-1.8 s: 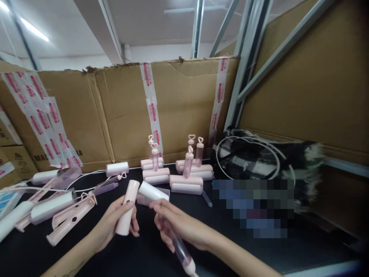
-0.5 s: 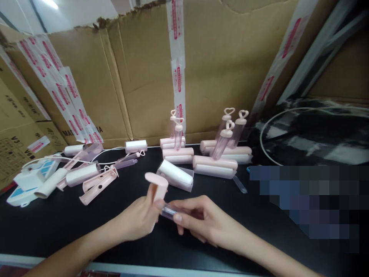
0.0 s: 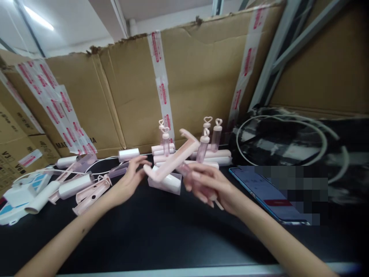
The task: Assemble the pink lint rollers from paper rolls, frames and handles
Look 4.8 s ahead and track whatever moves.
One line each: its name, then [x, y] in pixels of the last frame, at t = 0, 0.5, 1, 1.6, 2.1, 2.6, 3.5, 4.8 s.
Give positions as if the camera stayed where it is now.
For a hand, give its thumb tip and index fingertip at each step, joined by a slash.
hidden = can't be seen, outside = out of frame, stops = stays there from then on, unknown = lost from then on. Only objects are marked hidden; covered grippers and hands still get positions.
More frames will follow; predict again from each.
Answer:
pink roller frame: [173, 161] [187, 155] [161, 216] [136, 216] stops
purple handle with heart loop: [196, 181] [202, 178] [188, 204] [173, 212] stops
white paper roll: [167, 182] [152, 157] [132, 187] [139, 182] [140, 187] [132, 186] [137, 180] [136, 179]
round pink end cap: hidden [156, 181] [156, 181] [156, 181] [136, 177] [132, 183] hidden hidden
round pink end cap: hidden [164, 184] [164, 184] [164, 184] hidden hidden [135, 170] [138, 171]
left hand: [146, 170]/[151, 161] [153, 165]/[154, 155] [129, 196]/[135, 180] [143, 190]/[140, 175] [145, 191]/[143, 171] [129, 170]/[142, 186] [143, 187]/[142, 169] [143, 189]/[136, 164]
right hand: [189, 175]/[179, 173] [196, 170]/[186, 168] [183, 213]/[174, 202] [167, 181]/[161, 180] [137, 187]/[126, 175] [134, 194]/[120, 186] [139, 174]/[133, 169] [140, 182]/[131, 165]

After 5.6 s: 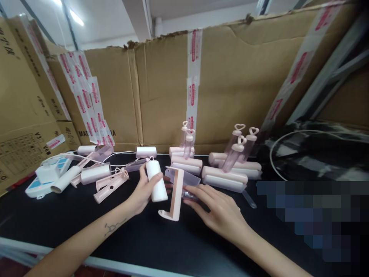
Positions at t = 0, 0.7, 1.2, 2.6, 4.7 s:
pink roller frame: [176, 194] [178, 199] [169, 220] [180, 227] [190, 202]
purple handle with heart loop: [192, 196] [191, 198] [201, 243] [214, 264] [191, 180]
white paper roll: [156, 181] [164, 195] [162, 204] [168, 215] [189, 214]
clear purple roller cover: [187, 179] [187, 179] [187, 179] [187, 179] [189, 220]
round pink end cap: [152, 162] [164, 173] [172, 185] hidden hidden
left hand: [161, 173]/[152, 164] [175, 192]/[160, 168] [178, 215]/[178, 193] [181, 222]/[183, 216] [177, 217]/[172, 192]
right hand: [190, 199]/[185, 188] [188, 199]/[184, 189] [180, 193]/[183, 187] [185, 198]/[189, 201] [186, 182]/[190, 182]

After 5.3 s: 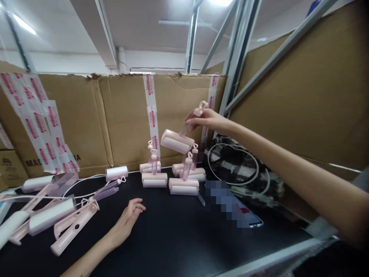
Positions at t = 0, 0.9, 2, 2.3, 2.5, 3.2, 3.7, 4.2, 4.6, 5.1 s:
pink roller frame: [179, 137] [172, 162] stops
purple handle with heart loop: [191, 122] [173, 150] stops
white paper roll: [175, 145] [169, 166] [168, 167] [168, 167] [168, 167] hidden hidden hidden hidden hidden
clear purple roller cover: [175, 148] [170, 168] [168, 169] [168, 169] [168, 169] hidden hidden hidden hidden hidden
pink roller frame: [76, 228] [76, 228] [76, 228] [76, 228] [76, 228] [124, 223] [129, 237] [127, 238] [126, 240] [127, 249]
purple handle with heart loop: [105, 194] [105, 194] [123, 199] [133, 189] [142, 188] [175, 186] [152, 226] [145, 225] [151, 229] [150, 236]
white paper roll: [117, 172] [117, 172] [123, 174] [171, 202] [171, 207] stops
clear purple roller cover: [117, 177] [117, 177] [123, 181] [170, 208] [170, 214] stops
left hand: [137, 209]/[141, 201] [144, 213]/[143, 200] [122, 201]/[121, 196] [133, 193]/[132, 188] [143, 192]/[141, 185] [135, 212]/[132, 197] [136, 202]/[140, 207] [136, 204]/[137, 209] [138, 209]/[139, 211] [140, 211]/[143, 212]
right hand: [189, 120]/[188, 121] [171, 142]/[174, 140] [130, 184]/[130, 170] [177, 212]/[172, 196] [175, 219]/[169, 196] [175, 186]/[170, 189] [157, 234]/[149, 224] [157, 235]/[148, 224] [157, 239]/[146, 228] [151, 250]/[142, 239]

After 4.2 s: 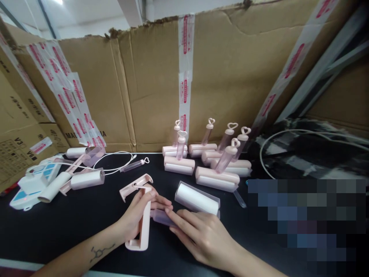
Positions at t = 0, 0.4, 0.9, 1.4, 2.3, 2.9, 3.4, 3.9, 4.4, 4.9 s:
pink roller frame: [145, 219] [142, 223] [142, 235] [146, 234] [150, 210] [154, 206] stops
purple handle with heart loop: [164, 218] [170, 225] [169, 236] [120, 212] [124, 198] [130, 203] stops
white paper roll: [198, 199] [198, 199] [198, 199] [197, 202] [205, 206] [224, 203] [196, 223] [189, 220] stops
left hand: [155, 190]/[156, 195] [157, 196]/[158, 198] [159, 200]/[163, 201] [159, 199]/[160, 186] [165, 193]/[162, 172] [186, 200]/[191, 175] [189, 194]/[202, 182] [182, 234]/[188, 195] [192, 234]/[189, 198] [189, 230]/[181, 187]
right hand: [177, 227]/[167, 212] [176, 232]/[165, 216] [169, 244]/[159, 227] [185, 199]/[177, 180] [188, 190]/[183, 185] [205, 190]/[210, 186] [199, 236]/[188, 201] [198, 194]/[194, 192] [190, 200]/[179, 195] [190, 202]/[187, 197]

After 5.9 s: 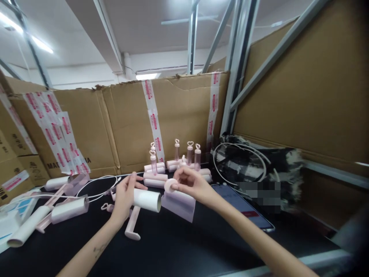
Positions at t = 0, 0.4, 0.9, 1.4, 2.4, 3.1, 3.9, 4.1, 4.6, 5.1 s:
pink roller frame: [133, 221] [133, 221] [133, 221] [131, 220] [151, 214] [147, 207] [149, 212] stops
purple handle with heart loop: [110, 208] [110, 208] [110, 208] [109, 205] [127, 226] [137, 231] [143, 233] [141, 236] [144, 244] [141, 245]
white paper roll: [146, 200] [146, 209] [137, 193] [161, 186] [159, 203] [148, 199] [148, 203] stops
round pink end cap: [171, 186] [156, 208] [139, 180] hidden hidden hidden hidden hidden hidden hidden
left hand: [140, 176]/[144, 182] [135, 183]/[141, 189] [131, 180]/[140, 187] [142, 204]/[144, 198] [150, 194]/[148, 191] [142, 188]/[143, 186] [142, 198]/[143, 197] [141, 197]/[143, 198] [143, 195]/[149, 198] [143, 196]/[144, 200]
right hand: [172, 186]/[175, 182] [157, 204]/[157, 199] [150, 200]/[151, 181] [164, 179]/[159, 178] [157, 191]/[152, 193] [159, 190]/[162, 202] [157, 195]/[159, 205] [155, 194]/[158, 204] [156, 192]/[157, 199] [155, 193]/[158, 200]

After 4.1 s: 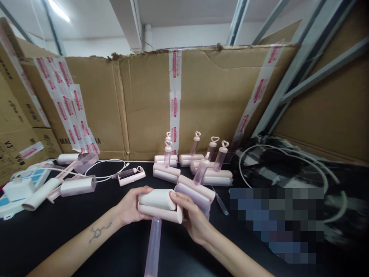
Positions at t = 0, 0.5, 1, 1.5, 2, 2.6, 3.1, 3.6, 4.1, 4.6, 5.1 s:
pink roller frame: [160, 212] [161, 217] [159, 218] [157, 226] [163, 213] [136, 199] [151, 211] [193, 205] [181, 215] [154, 203] [168, 181]
purple handle with heart loop: [153, 247] [159, 251] [160, 253] [181, 253] [178, 252] [172, 206] [185, 208] [207, 179] [190, 191] [157, 182] [171, 162]
white paper roll: [157, 199] [159, 199] [161, 199] [148, 213] [154, 218] [138, 201] [145, 209] [188, 206] [183, 220] [155, 210] [169, 185]
clear purple roller cover: [199, 202] [199, 202] [199, 202] [199, 202] [199, 202] [199, 202] [199, 202] [199, 202] [183, 223] [156, 213] [170, 189]
assembled pink lint roller: [196, 189] [196, 189] [196, 189] [196, 189] [196, 189] [196, 189] [196, 189] [196, 189] [196, 189] [196, 191] [204, 186]
left hand: [151, 190]/[153, 191] [154, 188]/[160, 192] [153, 190]/[154, 194] [156, 229]/[164, 203] [166, 235]/[159, 227] [153, 196]/[149, 191] [139, 190]/[156, 180] [165, 213]/[163, 188] [166, 227]/[163, 188] [143, 209]/[148, 192] [162, 188]/[160, 170]
right hand: [170, 192]/[171, 203] [171, 190]/[171, 197] [170, 191]/[171, 199] [151, 208]/[163, 204] [146, 219]/[161, 216] [171, 167]/[167, 166] [201, 201]/[197, 197] [207, 165]/[214, 168] [187, 184]/[188, 184] [206, 196]/[209, 183] [217, 192]/[213, 182]

